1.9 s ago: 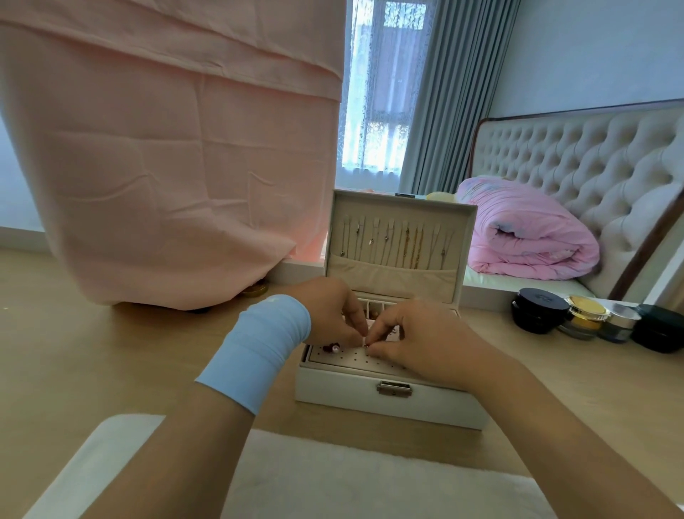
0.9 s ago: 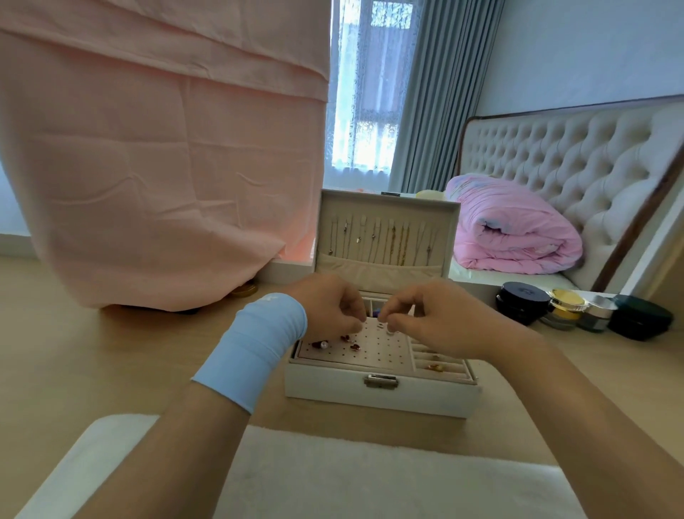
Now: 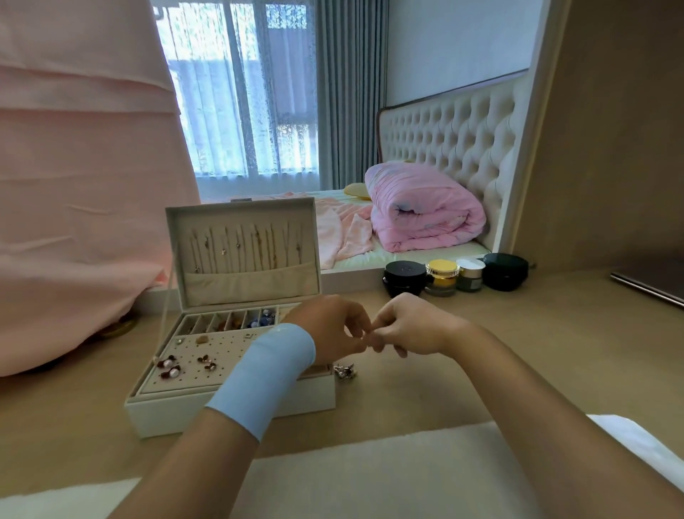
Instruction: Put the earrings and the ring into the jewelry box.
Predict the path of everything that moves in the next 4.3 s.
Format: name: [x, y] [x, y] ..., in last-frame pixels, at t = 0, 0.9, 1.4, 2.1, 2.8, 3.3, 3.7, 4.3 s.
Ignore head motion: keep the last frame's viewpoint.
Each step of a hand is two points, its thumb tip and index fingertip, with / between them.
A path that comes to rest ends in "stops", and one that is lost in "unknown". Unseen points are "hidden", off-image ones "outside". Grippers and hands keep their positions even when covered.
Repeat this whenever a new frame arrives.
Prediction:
small silver earring: [367, 337] [334, 314] [302, 308] [236, 294] [236, 305] hidden hidden hidden
small silver earring: [341, 371] [343, 374] [340, 341] [247, 292] [263, 321] [243, 342] [240, 342] [238, 337]
left hand: [367, 343]/[372, 332] [335, 314]/[336, 312] [301, 311]/[306, 306] [239, 295]/[240, 301] [232, 302]/[242, 304] [222, 307]/[221, 308] [221, 308]/[222, 311] [225, 312]/[225, 312]
right hand: [364, 338]/[369, 347] [339, 371]/[337, 369] [346, 340]/[348, 334] [244, 295]/[235, 291] [260, 322]/[251, 319] [241, 341]/[230, 341] stops

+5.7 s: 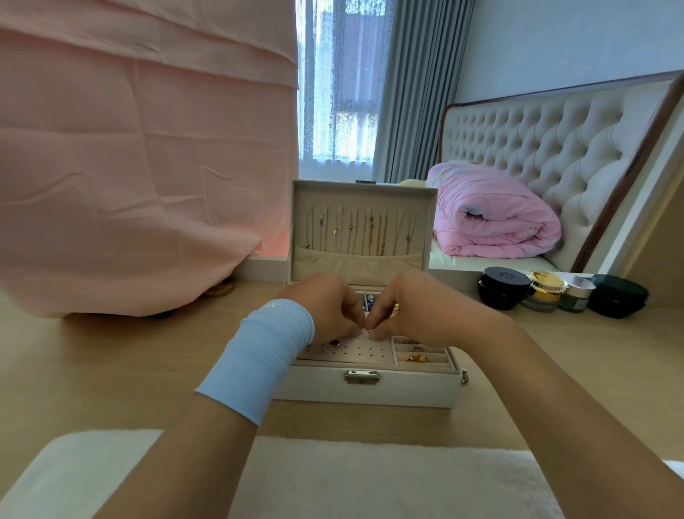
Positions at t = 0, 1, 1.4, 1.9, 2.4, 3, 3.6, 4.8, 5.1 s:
small silver earring: hidden hidden [450, 372] [460, 354] [451, 313] [444, 314] [354, 281] hidden hidden
left hand: [361, 326]/[366, 323] [357, 328]/[364, 322] [420, 307]/[426, 304] [459, 323]/[465, 320] [452, 314]/[452, 313] [439, 305]/[444, 310] [349, 281]/[355, 282] [291, 271]/[290, 252] [319, 275]/[320, 271]
right hand: [372, 332]/[360, 327] [373, 324]/[365, 323] [452, 370]/[438, 350] [462, 352]/[457, 351] [459, 307]/[449, 310] [443, 350]/[444, 355] [372, 331]/[373, 335] [308, 292]/[311, 295] [333, 297]/[333, 301]

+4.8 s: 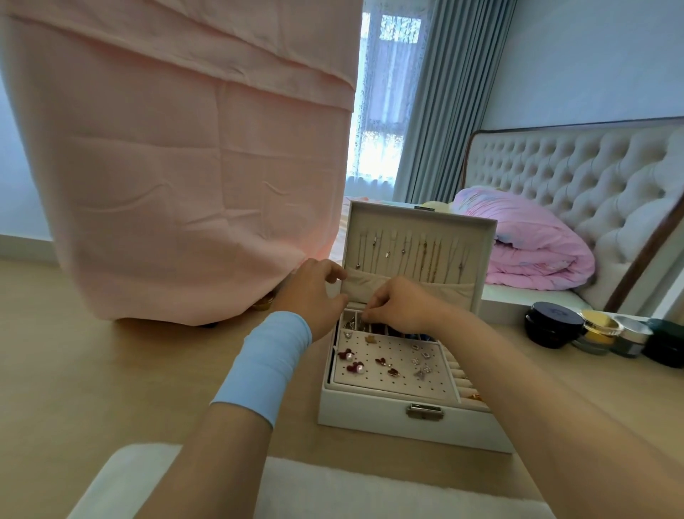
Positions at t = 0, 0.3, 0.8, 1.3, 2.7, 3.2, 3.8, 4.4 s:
small gold earring: hidden hidden hidden [519, 416] [406, 299] [392, 306] [378, 336] [377, 338]
left hand: [348, 293]/[347, 273] [381, 300]/[382, 297] [428, 369]/[427, 363] [438, 375]/[443, 375] [398, 297]/[404, 289] [387, 306]/[390, 307] [369, 330]/[378, 331] [365, 329]/[375, 330]
right hand: [360, 315]/[362, 318] [390, 323]/[390, 327] [461, 356]/[454, 353] [515, 418]/[501, 399] [406, 299]/[403, 294] [390, 313]/[388, 297] [378, 331]/[374, 329] [380, 338]/[385, 344]

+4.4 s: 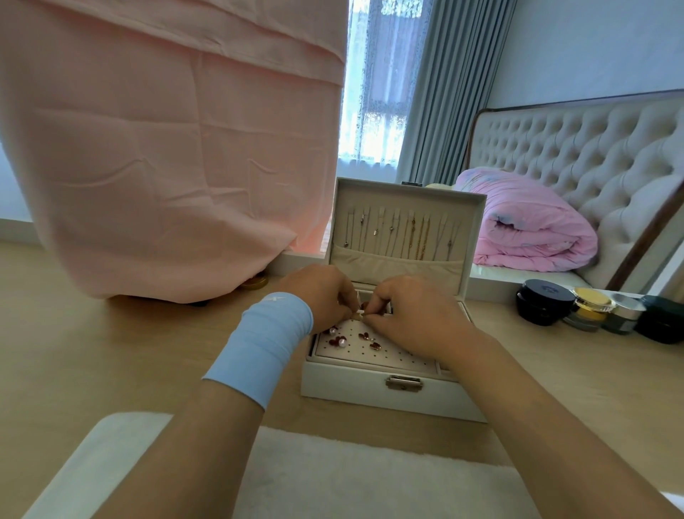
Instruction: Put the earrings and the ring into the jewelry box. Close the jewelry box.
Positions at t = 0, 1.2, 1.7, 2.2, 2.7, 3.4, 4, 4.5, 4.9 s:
white jewelry box: [401, 322] [401, 322] [401, 322] [401, 322] [401, 322] [401, 322] [401, 322] [407, 314] [423, 336]
small sparkly stud earring: hidden [397, 289] [377, 264] [365, 272] [336, 307] [340, 317] stops
left hand: [350, 305]/[360, 306] [397, 294]/[400, 286] [373, 265]/[374, 260] [362, 271]/[367, 272] [341, 285]/[333, 265] [332, 306]/[343, 308] [359, 241]/[349, 197] [380, 204]/[361, 159] [365, 252]/[367, 221]
right hand: [364, 313]/[368, 319] [397, 291]/[398, 289] [374, 269]/[373, 255] [366, 277]/[363, 263] [339, 305]/[335, 299] [351, 301]/[339, 300] [460, 258]/[459, 227] [469, 239]/[496, 179] [510, 271]/[494, 243]

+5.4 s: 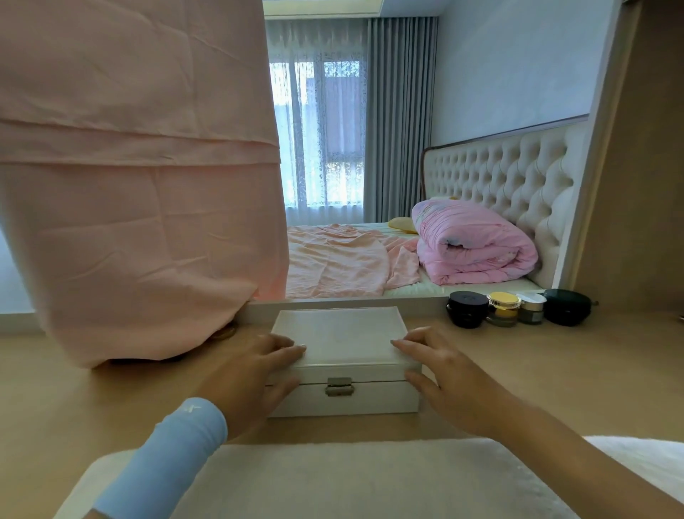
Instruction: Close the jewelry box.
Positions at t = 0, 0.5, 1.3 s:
white jewelry box: [340, 361] [335, 360] [284, 330]
left hand: [301, 375]/[306, 343] [302, 377]/[304, 343] [248, 344]/[253, 314]
right hand: [404, 372]/[391, 339] [385, 379]/[382, 336] [322, 341]/[322, 312]

